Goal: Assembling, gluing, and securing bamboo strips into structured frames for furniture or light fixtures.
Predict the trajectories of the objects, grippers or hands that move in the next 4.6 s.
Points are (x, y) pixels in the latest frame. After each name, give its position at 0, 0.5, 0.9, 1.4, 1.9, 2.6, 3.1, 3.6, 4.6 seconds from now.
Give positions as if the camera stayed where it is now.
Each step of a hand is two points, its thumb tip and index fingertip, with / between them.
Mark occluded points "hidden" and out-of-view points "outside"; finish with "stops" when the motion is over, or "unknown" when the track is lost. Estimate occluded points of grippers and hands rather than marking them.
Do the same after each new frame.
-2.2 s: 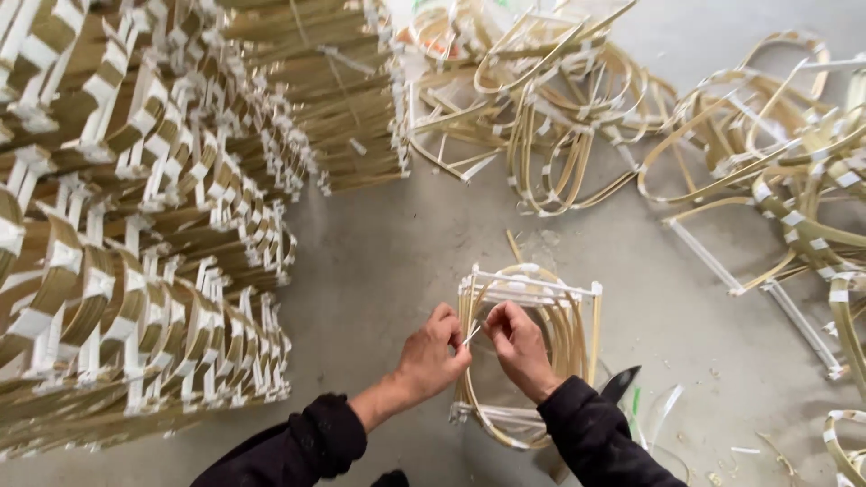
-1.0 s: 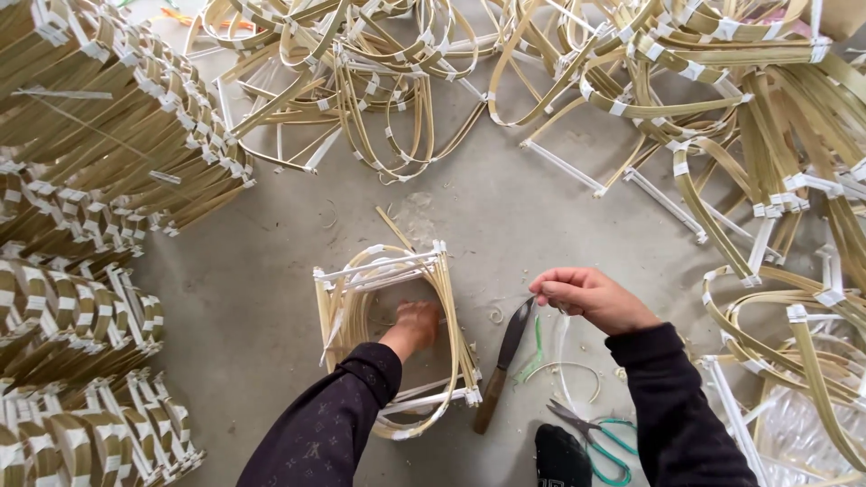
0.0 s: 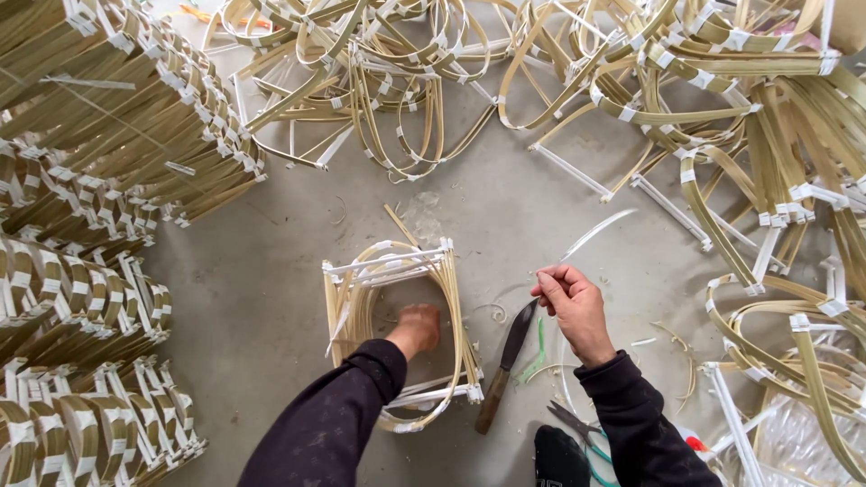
white plastic tie strip: (575, 248) (525, 273) (499, 313) (482, 313) (494, 319) (475, 311) (479, 308) (488, 305) (501, 292)
left hand: (430, 335)/(430, 326) (397, 327)/(395, 322) (454, 330)/(475, 321) (476, 320)/(485, 319) (477, 318)/(485, 325) (469, 335)/(474, 329) (457, 325)/(461, 330) (456, 317)/(461, 319) (484, 304)/(489, 307)
right hand: (543, 278)/(537, 278) (498, 301)/(495, 301) (505, 322)/(502, 310) (482, 332)/(471, 321) (493, 290)/(494, 280) (486, 316)/(480, 319) (486, 281)/(480, 285) (503, 293)/(493, 288) (519, 288)/(510, 289)

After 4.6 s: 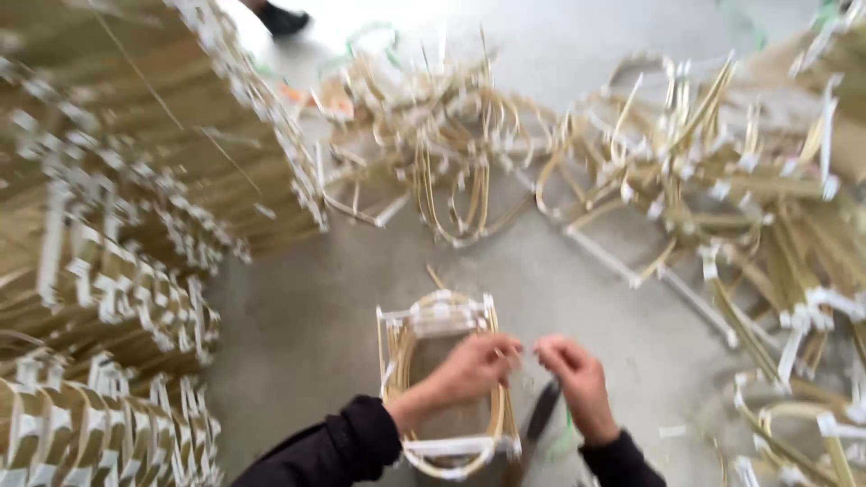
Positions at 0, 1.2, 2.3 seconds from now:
right hand: (545, 350)/(536, 350) (528, 366)/(525, 358) (529, 360)/(513, 360)

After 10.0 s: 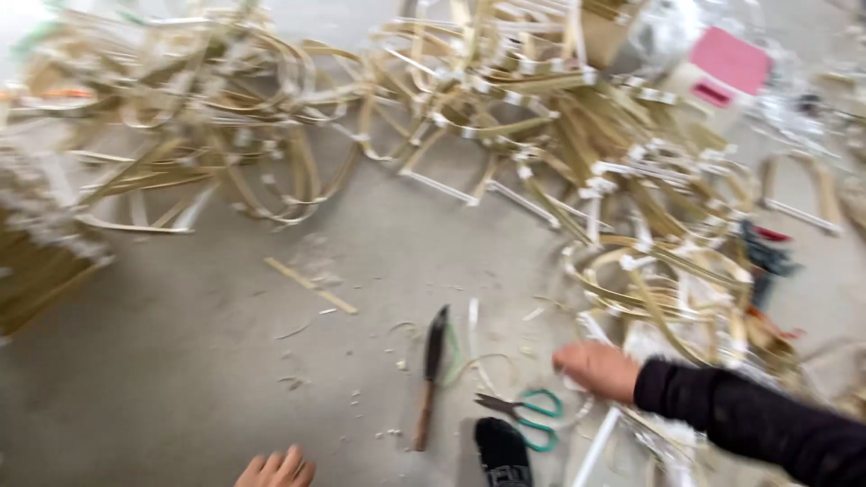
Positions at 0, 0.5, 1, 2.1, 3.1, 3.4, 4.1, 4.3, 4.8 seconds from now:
long white plastic tie strips: hidden hidden hidden (595, 394) (528, 325) (503, 325) (314, 351) (287, 363) (161, 390)
knife with wooden handle: (430, 377) (430, 377) (430, 377) (430, 377) (430, 377) (430, 377) (437, 395) (446, 386) outside
right hand: (569, 374)/(562, 368) (624, 329)/(625, 331) (627, 358)/(640, 365) (633, 336)/(619, 340) (522, 376)/(517, 370) (508, 311)/(502, 317) (434, 426)/(418, 406) (438, 417)/(440, 409) outside/(443, 486)

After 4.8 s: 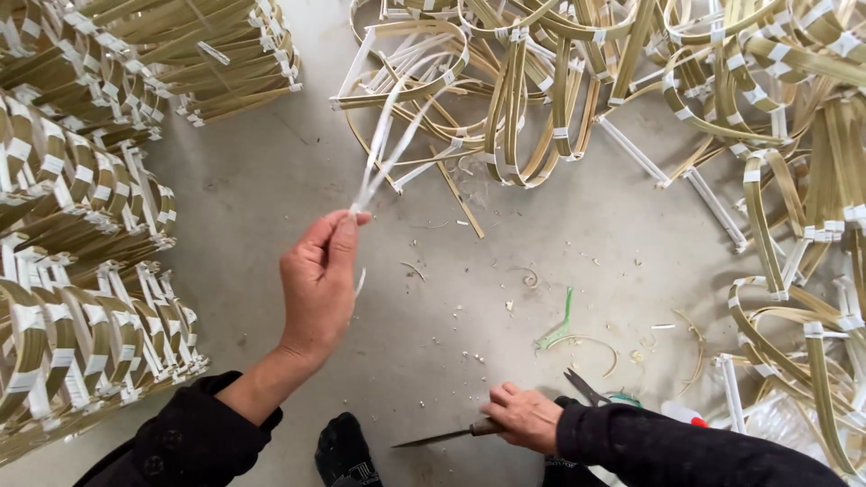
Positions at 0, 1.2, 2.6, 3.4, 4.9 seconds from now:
long white plastic tie strips: (365, 196) (538, 370) (483, 326) (492, 305) (492, 305)
knife with wooden handle: (467, 433) (611, 446) stops
arched bamboo frame: hidden hidden hidden (810, 333) (499, 332)
arched bamboo frame: hidden hidden hidden (819, 366) (465, 351)
left hand: (348, 219)/(368, 216) (550, 369)/(543, 370) (441, 316)/(439, 318) (471, 306)/(456, 272) (404, 349)/(411, 339)
right hand: (504, 435)/(484, 411) (609, 422)/(645, 358) (546, 337)/(538, 341) (849, 352)/(852, 334) (555, 355)/(542, 338)

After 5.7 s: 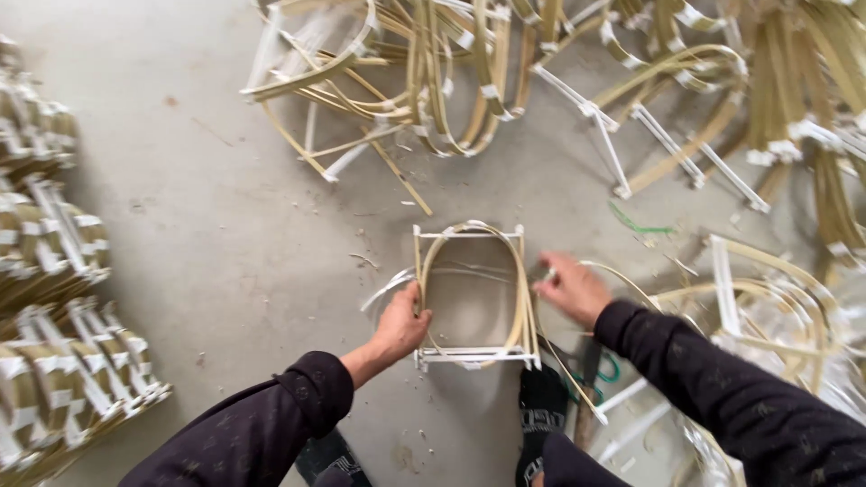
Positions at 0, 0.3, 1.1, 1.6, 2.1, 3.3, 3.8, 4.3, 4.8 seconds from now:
arched bamboo frame: (609, 331) (606, 341) (465, 308) (468, 282) stops
arched bamboo frame: (771, 295) (771, 295) (771, 295) (762, 297) (580, 217) (553, 185) (501, 174) (192, 204) (450, 258)
arched bamboo frame: (775, 300) (775, 300) (775, 300) (765, 303) (592, 222) (611, 196) (557, 161) (501, 242) (466, 281)
left hand: (426, 314)/(424, 289) (425, 307)/(414, 276) (395, 243)/(371, 238) (421, 279)/(399, 245) (412, 270)/(408, 236) (591, 282)/(578, 223) (528, 224)/(534, 179) (312, 279)/(315, 237) (411, 357)/(441, 337)
right hand: (541, 289)/(544, 257) (636, 286)/(631, 277) (536, 319)/(541, 308) (678, 296)/(715, 271) (588, 316)/(574, 306) (630, 221)/(616, 194) (588, 268)/(597, 223) (495, 171)/(484, 162) (540, 193)/(528, 194)

